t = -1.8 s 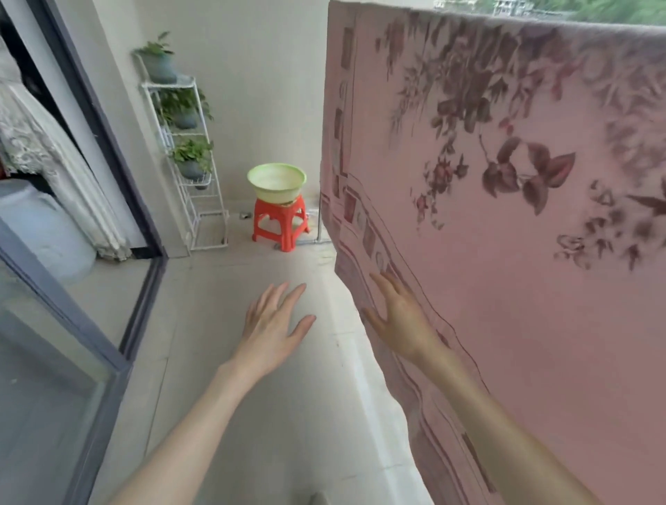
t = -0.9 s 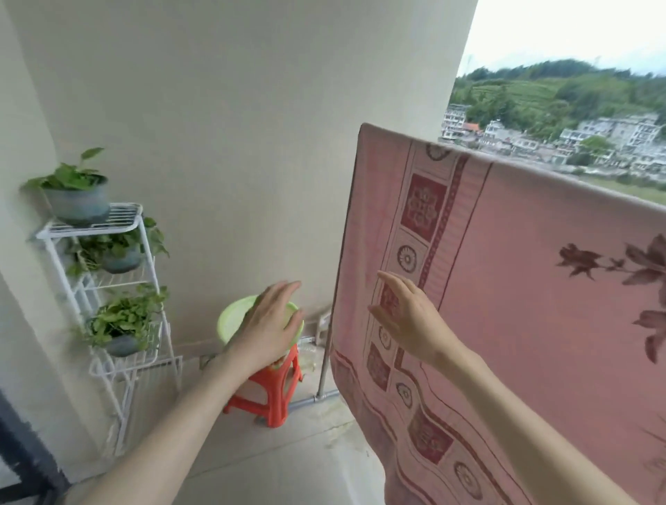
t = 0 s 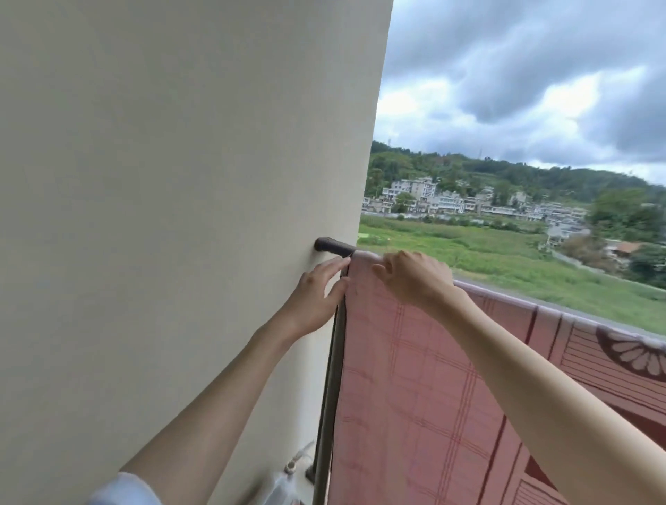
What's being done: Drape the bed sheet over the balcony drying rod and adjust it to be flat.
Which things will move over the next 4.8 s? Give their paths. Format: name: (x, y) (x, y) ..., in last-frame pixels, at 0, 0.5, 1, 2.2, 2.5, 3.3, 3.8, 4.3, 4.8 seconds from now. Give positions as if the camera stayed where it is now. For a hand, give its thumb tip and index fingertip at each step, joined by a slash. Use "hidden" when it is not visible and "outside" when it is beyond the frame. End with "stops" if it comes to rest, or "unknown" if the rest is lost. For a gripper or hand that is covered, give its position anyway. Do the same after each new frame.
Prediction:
pink patterned bed sheet: (468, 396) (421, 355) (425, 383) outside outside outside outside outside outside
left hand: (349, 275)/(352, 255) (352, 220)/(348, 222) (341, 331)/(341, 313) outside outside outside outside outside outside
right hand: (373, 263)/(390, 278) (362, 221)/(370, 239) (333, 321)/(336, 299) outside outside outside outside outside outside

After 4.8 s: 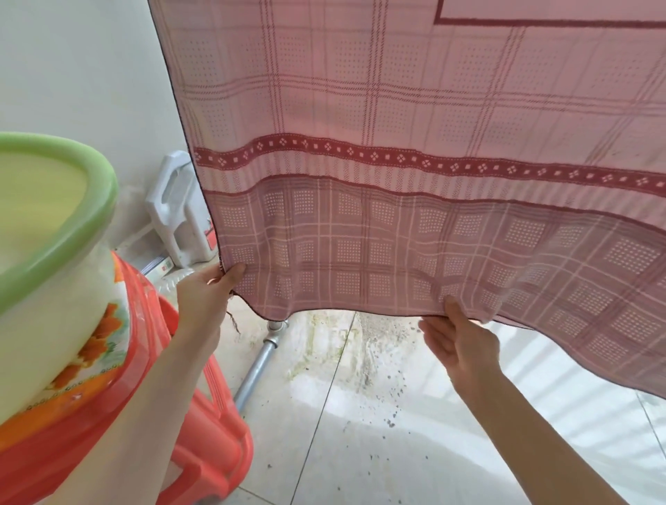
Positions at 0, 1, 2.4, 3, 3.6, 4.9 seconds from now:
pink patterned bed sheet: (416, 156) (412, 164) (380, 186) (414, 175) (523, 187) (594, 174)
left hand: (241, 266)/(237, 249) (226, 267)/(238, 272) (253, 292)/(258, 286) (269, 263)/(259, 265) (393, 289)/(396, 287) (536, 319)/(539, 311)
right hand: (442, 298)/(432, 309) (465, 303)/(467, 297) (313, 285)/(309, 282) (438, 279)/(439, 273) (555, 296)/(525, 288) (593, 319)/(596, 313)

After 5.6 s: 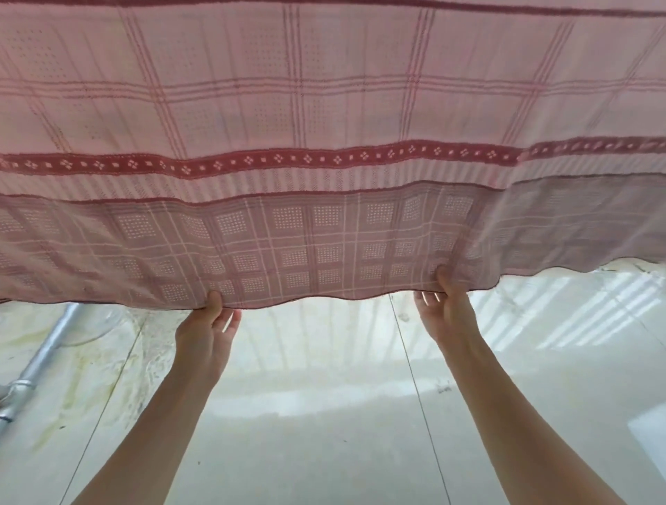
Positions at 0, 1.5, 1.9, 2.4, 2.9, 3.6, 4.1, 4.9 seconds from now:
pink patterned bed sheet: (333, 146) (460, 176) (461, 169) (463, 158) (463, 141) (543, 121) (615, 127) (636, 139)
left hand: (219, 293)/(219, 282) (362, 276)/(358, 267) (372, 266)/(372, 260) (366, 261)/(360, 248) (362, 262)/(353, 250) (442, 274)/(445, 274) (521, 272)/(520, 263) (512, 269)/(510, 262)
right hand: (430, 268)/(435, 262) (550, 262)/(543, 243) (540, 280)/(555, 293) (543, 274)/(530, 262) (544, 250)/(545, 244) (559, 265)/(553, 252) (660, 231)/(635, 224) outside

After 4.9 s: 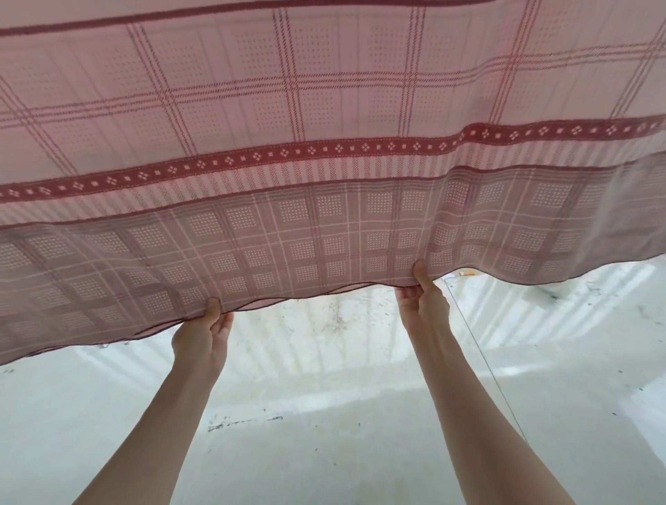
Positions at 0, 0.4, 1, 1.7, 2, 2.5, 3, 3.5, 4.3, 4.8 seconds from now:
pink patterned bed sheet: (333, 146) (366, 148) (427, 149) (453, 162) (432, 146) (454, 105) (614, 91) outside outside outside
left hand: (219, 301)/(212, 294) (343, 285)/(342, 274) (334, 283)/(329, 281) (348, 273)/(344, 270) (342, 274)/(337, 269) (383, 254)/(385, 247) (534, 266)/(527, 256) (585, 270)/(594, 264) (656, 265)/(661, 269) (633, 265)/(637, 264)
right hand: (408, 263)/(412, 255) (403, 278)/(404, 267) (555, 259)/(556, 252) (566, 264)/(561, 256) (550, 266)/(559, 269) (545, 258)/(545, 248) (628, 239)/(609, 233) outside outside outside

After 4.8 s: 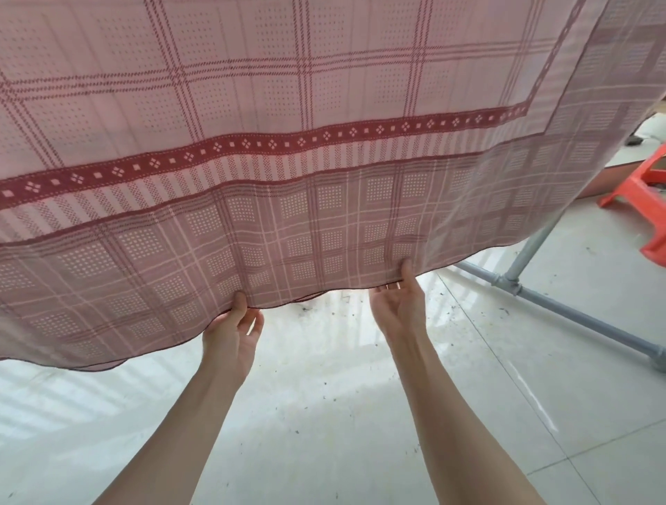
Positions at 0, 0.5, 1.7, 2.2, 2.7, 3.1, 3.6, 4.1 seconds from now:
pink patterned bed sheet: (312, 151) (353, 136) (389, 112) (414, 124) (414, 120) (417, 125) (427, 131) (435, 128)
left hand: (247, 293)/(243, 292) (359, 268)/(359, 259) (373, 256)/(369, 253) (484, 261)/(486, 257) (483, 239)/(483, 237) (504, 234)/(506, 233) (505, 237)/(503, 232) (508, 238)/(509, 233)
right hand: (399, 257)/(392, 249) (443, 250)/(436, 238) (541, 253)/(542, 252) (540, 247)/(529, 239) (574, 235)/(562, 223) (566, 230)/(561, 221) (605, 221)/(551, 218) (576, 219)/(575, 216)

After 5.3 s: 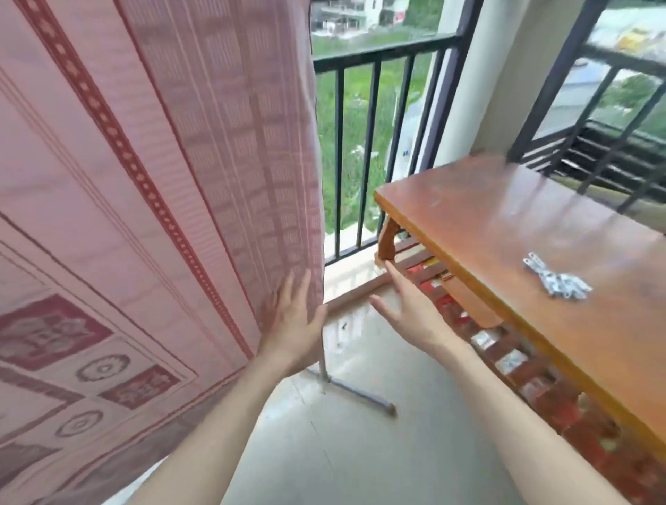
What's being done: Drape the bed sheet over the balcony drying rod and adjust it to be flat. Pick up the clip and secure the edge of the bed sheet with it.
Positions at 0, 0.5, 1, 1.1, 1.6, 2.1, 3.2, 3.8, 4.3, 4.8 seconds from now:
pink patterned bed sheet: (166, 229) (166, 229) (159, 162) (163, 162) (329, 213) (329, 213) (329, 213) (185, 102) (167, 108) (178, 101)
white plastic clip: (575, 287) (575, 287) (575, 287) (575, 287) (575, 287) (571, 284) (416, 227) (328, 105) (319, 68) (336, 65)
white plastic clip: (565, 287) (565, 287) (565, 287) (565, 287) (565, 287) (565, 287) (443, 218) (344, 111) (328, 78) (352, 76)
left hand: (325, 299)/(306, 264) (326, 142)/(309, 100) (300, 59)/outside (311, 70)/(292, 9) (456, 221)/(442, 197) (549, 290)/(536, 274) (405, 229)/(405, 230) (330, 135)/(314, 124) (329, 122)/(300, 106) (316, 123)/(304, 101)
right hand: (369, 295)/(386, 260) (359, 133)/(358, 118) outside outside (488, 205)/(482, 191) (579, 283)/(576, 279) (431, 205)/(424, 214) (337, 94)/(333, 101) (318, 50)/(320, 59) (345, 46)/(346, 64)

